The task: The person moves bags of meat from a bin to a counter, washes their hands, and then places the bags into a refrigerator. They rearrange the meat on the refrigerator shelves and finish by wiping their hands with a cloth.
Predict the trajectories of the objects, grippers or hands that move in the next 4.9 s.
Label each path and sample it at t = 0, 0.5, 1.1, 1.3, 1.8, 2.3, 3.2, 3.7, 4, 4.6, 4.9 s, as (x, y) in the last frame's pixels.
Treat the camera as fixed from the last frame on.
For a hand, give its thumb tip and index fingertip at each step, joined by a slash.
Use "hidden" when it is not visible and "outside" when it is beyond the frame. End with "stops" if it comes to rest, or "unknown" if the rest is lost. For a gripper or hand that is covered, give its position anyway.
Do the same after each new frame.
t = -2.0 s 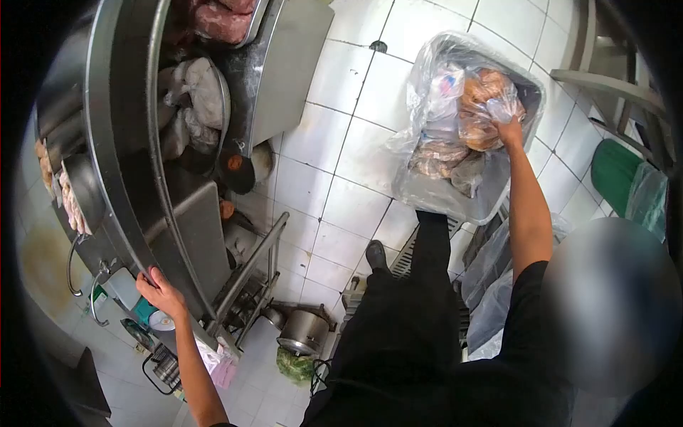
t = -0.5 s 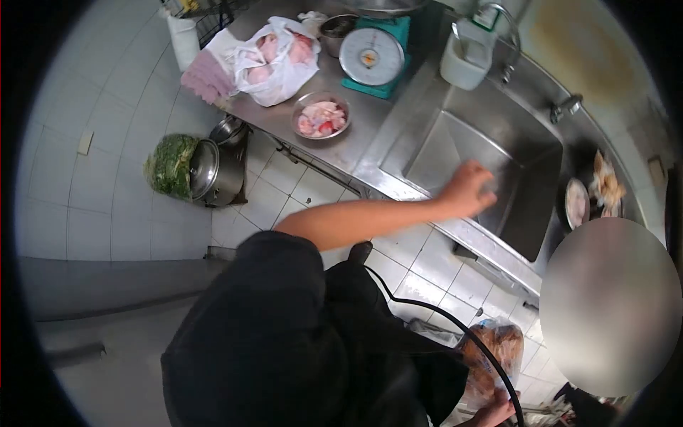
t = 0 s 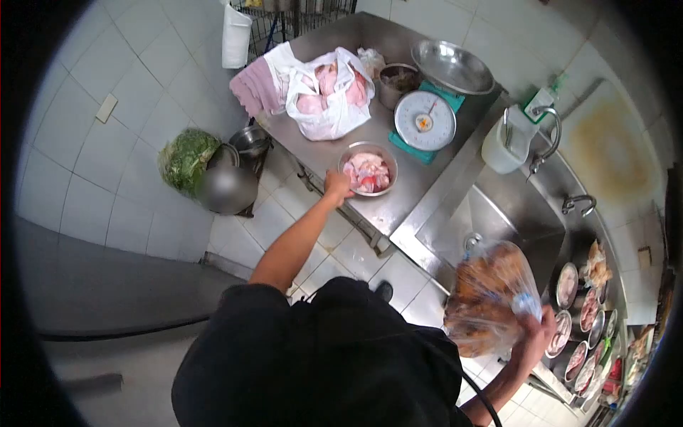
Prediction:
clear bag of orange-brown meat: (491, 299) (383, 186) (411, 175) (411, 181) stops
steel bowl of red and pink chicken pieces: (367, 170) (292, 188) (389, 188) (498, 238) (554, 302) (561, 304) (574, 315) (577, 346) (565, 360) (571, 355) (571, 355)
nearly empty steel bowl: hidden (598, 330) (598, 330) (598, 330) (595, 329) (609, 310) stops
steel pot of pink chopped meat: hidden (574, 361) (574, 361) (574, 361) (574, 361) (574, 361) (597, 337) stops
left hand: (351, 176)/(343, 176) (280, 206)/(282, 205) (352, 206)/(346, 200) (464, 244)/(463, 231) (541, 308)/(541, 301) (549, 313)/(551, 304) (565, 318)/(568, 312) (579, 344)/(580, 340) (574, 357)/(573, 352) (592, 314)/(583, 311) (592, 325)/(584, 324)
right hand: (526, 320)/(533, 322) (421, 143)/(427, 146) (456, 196)/(443, 206) (550, 276)/(540, 273) (603, 333)/(598, 326) (611, 337)/(605, 335) (591, 343)/(590, 341) (584, 371)/(578, 366) (565, 378)/(563, 379) (564, 375)/(561, 373) (536, 395)/(533, 393)

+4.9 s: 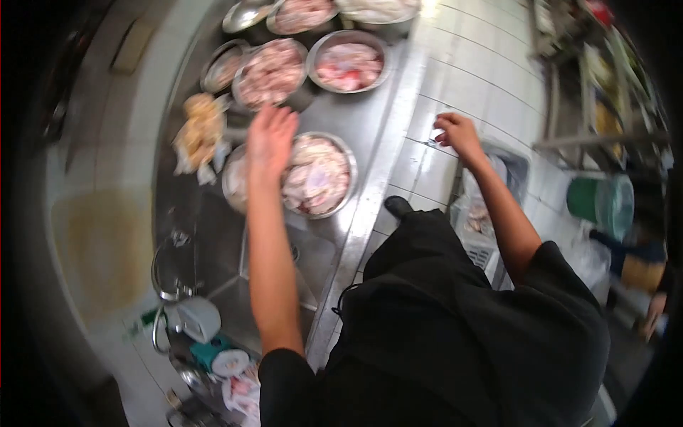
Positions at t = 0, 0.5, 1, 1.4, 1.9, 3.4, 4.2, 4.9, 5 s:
small clear bag of grey-green food: (491, 221) (491, 221) (491, 221) (491, 221) (491, 221) (505, 177) stops
left hand: (264, 105)/(278, 106) (340, 271)/(332, 263) (371, 265)/(341, 258) (371, 248)/(344, 253) (352, 250)/(333, 251) (343, 254)/(325, 254) (340, 256)/(321, 262) (347, 250)/(334, 258) (346, 251)/(333, 258)
right hand: (440, 122)/(436, 120) (478, 281)/(476, 280) (494, 280)/(494, 279) (501, 246)/(500, 242) (466, 222)/(467, 219) (509, 198)/(512, 192) (462, 207)/(462, 203) (463, 211)/(461, 208) (463, 214)/(461, 211)

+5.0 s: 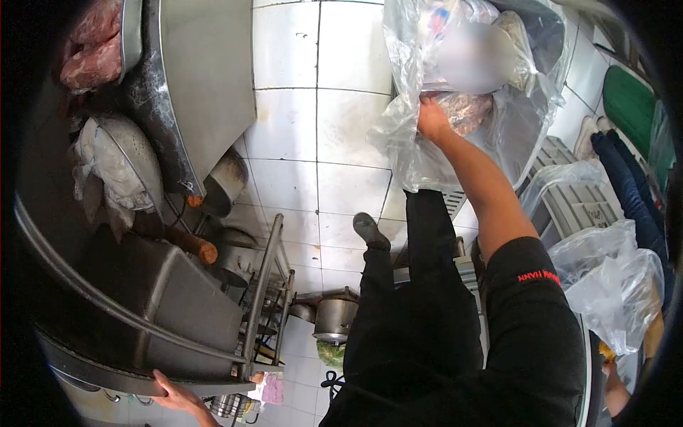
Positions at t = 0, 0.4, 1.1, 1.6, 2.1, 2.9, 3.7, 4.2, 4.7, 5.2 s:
clear bag of dark brown meat: (461, 112) (457, 109) (453, 116) (474, 172) (349, 426) outside outside outside outside outside
left hand: (152, 372)/(151, 375) (154, 372)/(148, 373) (154, 370)/(145, 370) (159, 371)/(146, 378) (230, 426)/(208, 411) outside outside outside outside outside
right hand: (420, 118)/(416, 112) (449, 139)/(446, 136) (447, 133)/(447, 131) (520, 200)/(511, 206) outside outside outside outside outside/(307, 422) (304, 423)/(317, 419)

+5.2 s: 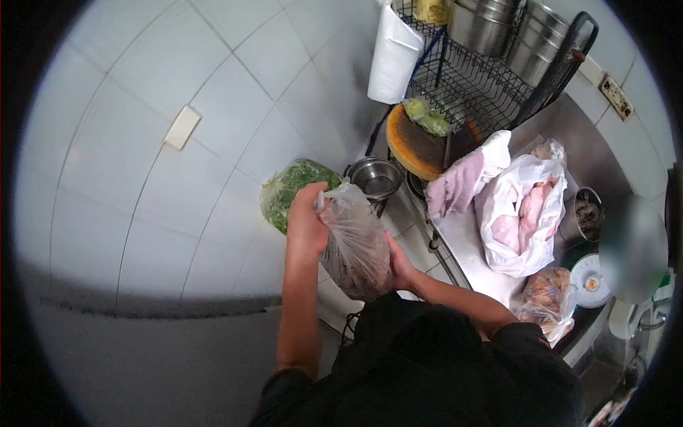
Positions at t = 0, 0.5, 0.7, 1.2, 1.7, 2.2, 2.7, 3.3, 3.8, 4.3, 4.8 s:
clear bag of dark brown meat: (355, 246) (371, 215) (374, 217) (372, 172) (378, 181) (375, 181) stops
chrome faucet with lever: (642, 341) (642, 341) (642, 341) (642, 341) (642, 341) (642, 341) (642, 341) (642, 341) (642, 341) (642, 341) (625, 319)
left hand: (317, 184)/(318, 187) (349, 141)/(353, 143) (358, 148)/(361, 150) (352, 128)/(355, 130) (361, 158)/(364, 158) (373, 160)/(375, 165) (368, 181)/(371, 183) (450, 181)/(450, 181) (541, 308)/(541, 306) (555, 329)/(554, 326) (586, 354)/(586, 350)
right hand: (387, 231)/(359, 242) (391, 184)/(372, 194) (396, 196)/(392, 207) (402, 213)/(404, 217) (405, 236)/(410, 238) (405, 237)/(409, 239) (414, 253)/(416, 251) (458, 312)/(462, 308) (475, 387)/(478, 385) (563, 394)/(567, 395) (621, 329)/(626, 328)

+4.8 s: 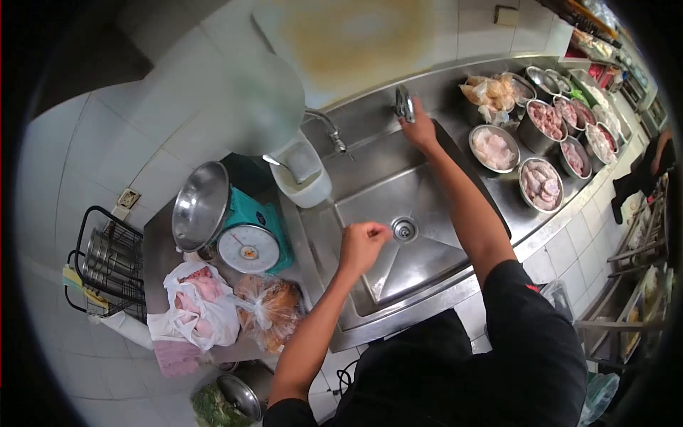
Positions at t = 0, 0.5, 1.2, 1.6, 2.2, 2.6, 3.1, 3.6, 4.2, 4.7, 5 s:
small clear bag of grey-green food: hidden hidden hidden (549, 327) (549, 327) (549, 327) (549, 327) (551, 325) (540, 336) (517, 339) (516, 340)
chrome faucet with lever: (403, 104) (402, 108) (402, 108) (402, 108) (385, 101) (381, 98) (399, 106) (399, 106) hidden hidden hidden
left hand: (390, 235)/(386, 233) (423, 178)/(419, 178) (479, 265)/(469, 252) (432, 176)/(423, 182) (395, 120)/(391, 126) (403, 118)/(381, 111) (525, 258)/(514, 239) (516, 250)/(503, 238) (516, 250)/(503, 237) (509, 250)/(498, 233) (504, 247)/(488, 232)
right hand: (401, 124)/(406, 109) (414, 165)/(410, 165) (551, 301)/(550, 296) (546, 381)/(545, 379) (531, 393)/(532, 389) (512, 402)/(512, 401) (543, 371)/(542, 370) (553, 335)/(561, 335) (541, 345)/(539, 348) (539, 331)/(539, 334) (548, 299)/(548, 302)

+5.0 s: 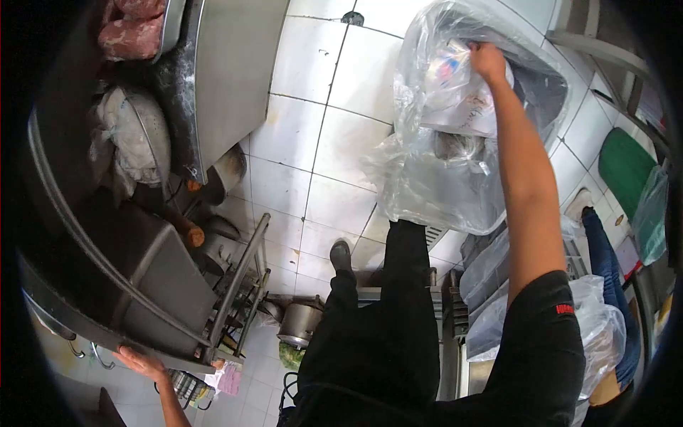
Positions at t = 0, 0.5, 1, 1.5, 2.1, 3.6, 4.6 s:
white plastic bag with red and blue logo: (464, 91) (464, 91) (463, 96) (466, 130) (473, 123) (458, 153) outside
left hand: (122, 351)/(114, 344) (122, 353)/(116, 343) (123, 348)/(113, 344) (124, 343)/(112, 339) (123, 344)/(113, 337) (122, 343)/(113, 336) (175, 415)/(155, 400)
right hand: (467, 44)/(476, 47) (468, 51)/(474, 48) (478, 59)/(483, 56) (466, 168)/(473, 138) (476, 110)/(497, 98) (458, 183)/(467, 176) outside

